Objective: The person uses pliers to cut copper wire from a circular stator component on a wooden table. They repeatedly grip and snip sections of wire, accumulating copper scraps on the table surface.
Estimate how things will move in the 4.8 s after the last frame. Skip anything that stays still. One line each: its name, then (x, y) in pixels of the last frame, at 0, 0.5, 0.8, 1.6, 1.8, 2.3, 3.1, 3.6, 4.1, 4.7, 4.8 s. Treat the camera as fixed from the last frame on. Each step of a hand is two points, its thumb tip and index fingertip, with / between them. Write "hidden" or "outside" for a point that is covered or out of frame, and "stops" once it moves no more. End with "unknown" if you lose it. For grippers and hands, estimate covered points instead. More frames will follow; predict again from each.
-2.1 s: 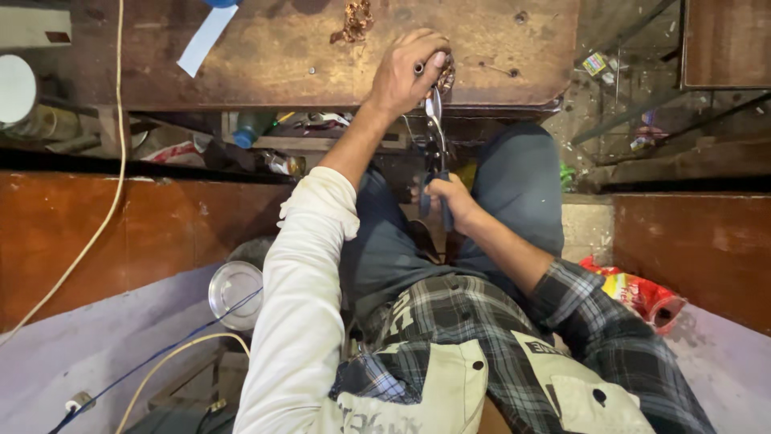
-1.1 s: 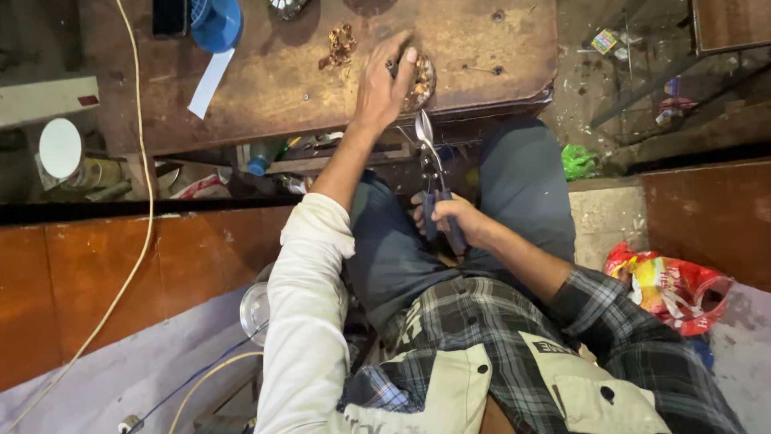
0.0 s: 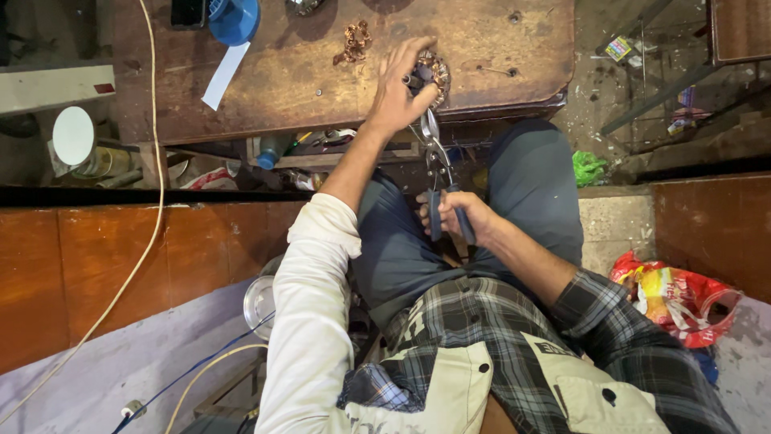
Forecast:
metal snips with blue-grey handles: (438, 171) (440, 172) (438, 169) (450, 162) (451, 159) (445, 165) (443, 154) (435, 184) (428, 173) (428, 170) (428, 163)
left hand: (431, 89)/(429, 41) (430, 69)/(427, 37) (429, 70)/(432, 45) (431, 73)/(429, 42) (432, 73)/(430, 44) (428, 72)/(430, 45) (423, 71)/(424, 44) (415, 58)/(408, 33) (417, 58)/(412, 33) (425, 65)/(424, 43) (425, 64)/(421, 41)
right hand: (445, 206)/(420, 199) (448, 208)/(423, 203) (441, 204)/(422, 198) (445, 192)/(443, 191) (451, 197)/(440, 193) (438, 193)/(440, 200) (439, 185)/(443, 190) (433, 217)/(425, 209) (428, 207)/(412, 200) (423, 199)/(416, 197) (428, 197)/(416, 195)

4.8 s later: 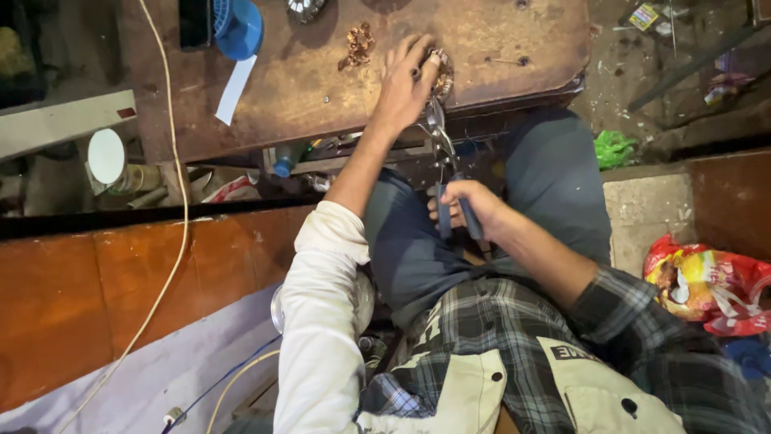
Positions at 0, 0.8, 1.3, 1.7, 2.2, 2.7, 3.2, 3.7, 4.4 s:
metal snips with blue-grey handles: (445, 164) (451, 168) (447, 170) (447, 175) (458, 171) (448, 178) (441, 176) (423, 176) (421, 171)
round stator with copper windings: (432, 75) (429, 78) (432, 77) (432, 84) (435, 83) (431, 89) (430, 86) (421, 86) (422, 83)
left hand: (432, 64)/(428, 40) (431, 65)/(424, 40) (435, 65)/(428, 39) (439, 73)/(437, 45) (443, 76)/(440, 44) (438, 75)/(437, 48) (436, 75)/(436, 51) (428, 72)/(432, 50) (427, 71)/(430, 52)
right hand: (447, 198)/(436, 197) (448, 198)/(444, 195) (453, 207)/(430, 204) (455, 204)/(429, 210) (474, 193)/(440, 210) (453, 208)/(438, 210) (443, 208)/(433, 212) (417, 204)/(415, 212) (409, 199)/(416, 212)

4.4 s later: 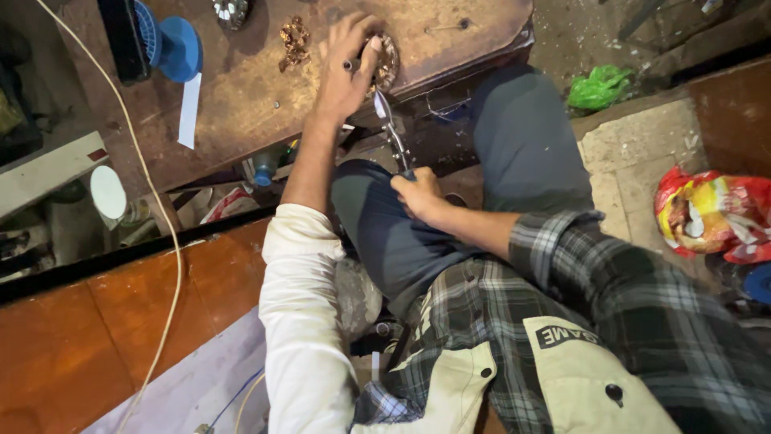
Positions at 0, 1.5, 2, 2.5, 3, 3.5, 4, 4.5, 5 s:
metal snips with blue-grey handles: (400, 152) (424, 146) (427, 145) (431, 144) (432, 142) (427, 139) (432, 147) (431, 137) (426, 129)
right hand: (393, 184)/(403, 196) (439, 176)/(426, 183) (435, 171)/(430, 177) (435, 175)/(431, 166) (437, 175)/(425, 169) (434, 169)/(432, 158) (437, 176)/(431, 166) (436, 163)/(429, 165) (430, 160)/(432, 149)

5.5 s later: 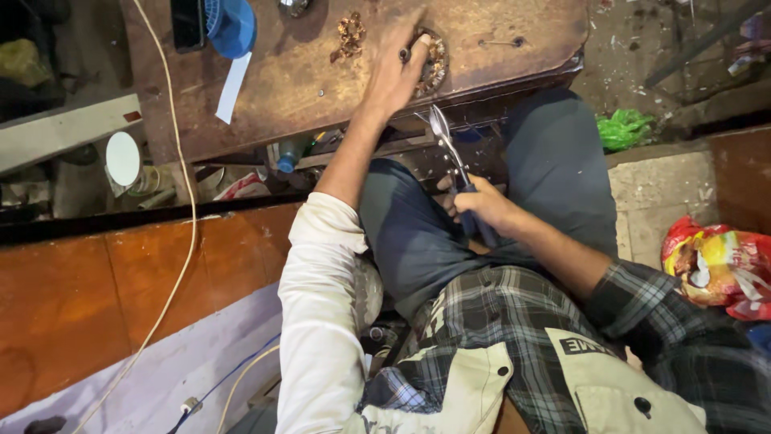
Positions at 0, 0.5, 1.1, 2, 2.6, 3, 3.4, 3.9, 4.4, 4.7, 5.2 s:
metal snips with blue-grey handles: (457, 169) (445, 156) (441, 151) (428, 153) (439, 153) (435, 155) (457, 208) (490, 160) (455, 156) stops
left hand: (424, 39)/(418, 11) (424, 49)/(428, 27) (430, 49)/(433, 23) (436, 66)/(425, 18) (435, 71)/(423, 24) (434, 69)/(421, 25) (436, 61)/(420, 21) (439, 59)/(418, 16) (449, 69)/(435, 23) (451, 69)/(438, 23) (442, 49)/(439, 36)
right hand: (457, 202)/(441, 187) (457, 178)/(421, 180) (446, 173)/(419, 176) (419, 177)/(412, 176) (442, 181)/(419, 191) (425, 183)/(428, 194) (458, 249)/(454, 208) (486, 212)/(478, 186) (479, 192)/(427, 167) (477, 191)/(423, 170) (484, 187)/(429, 171)

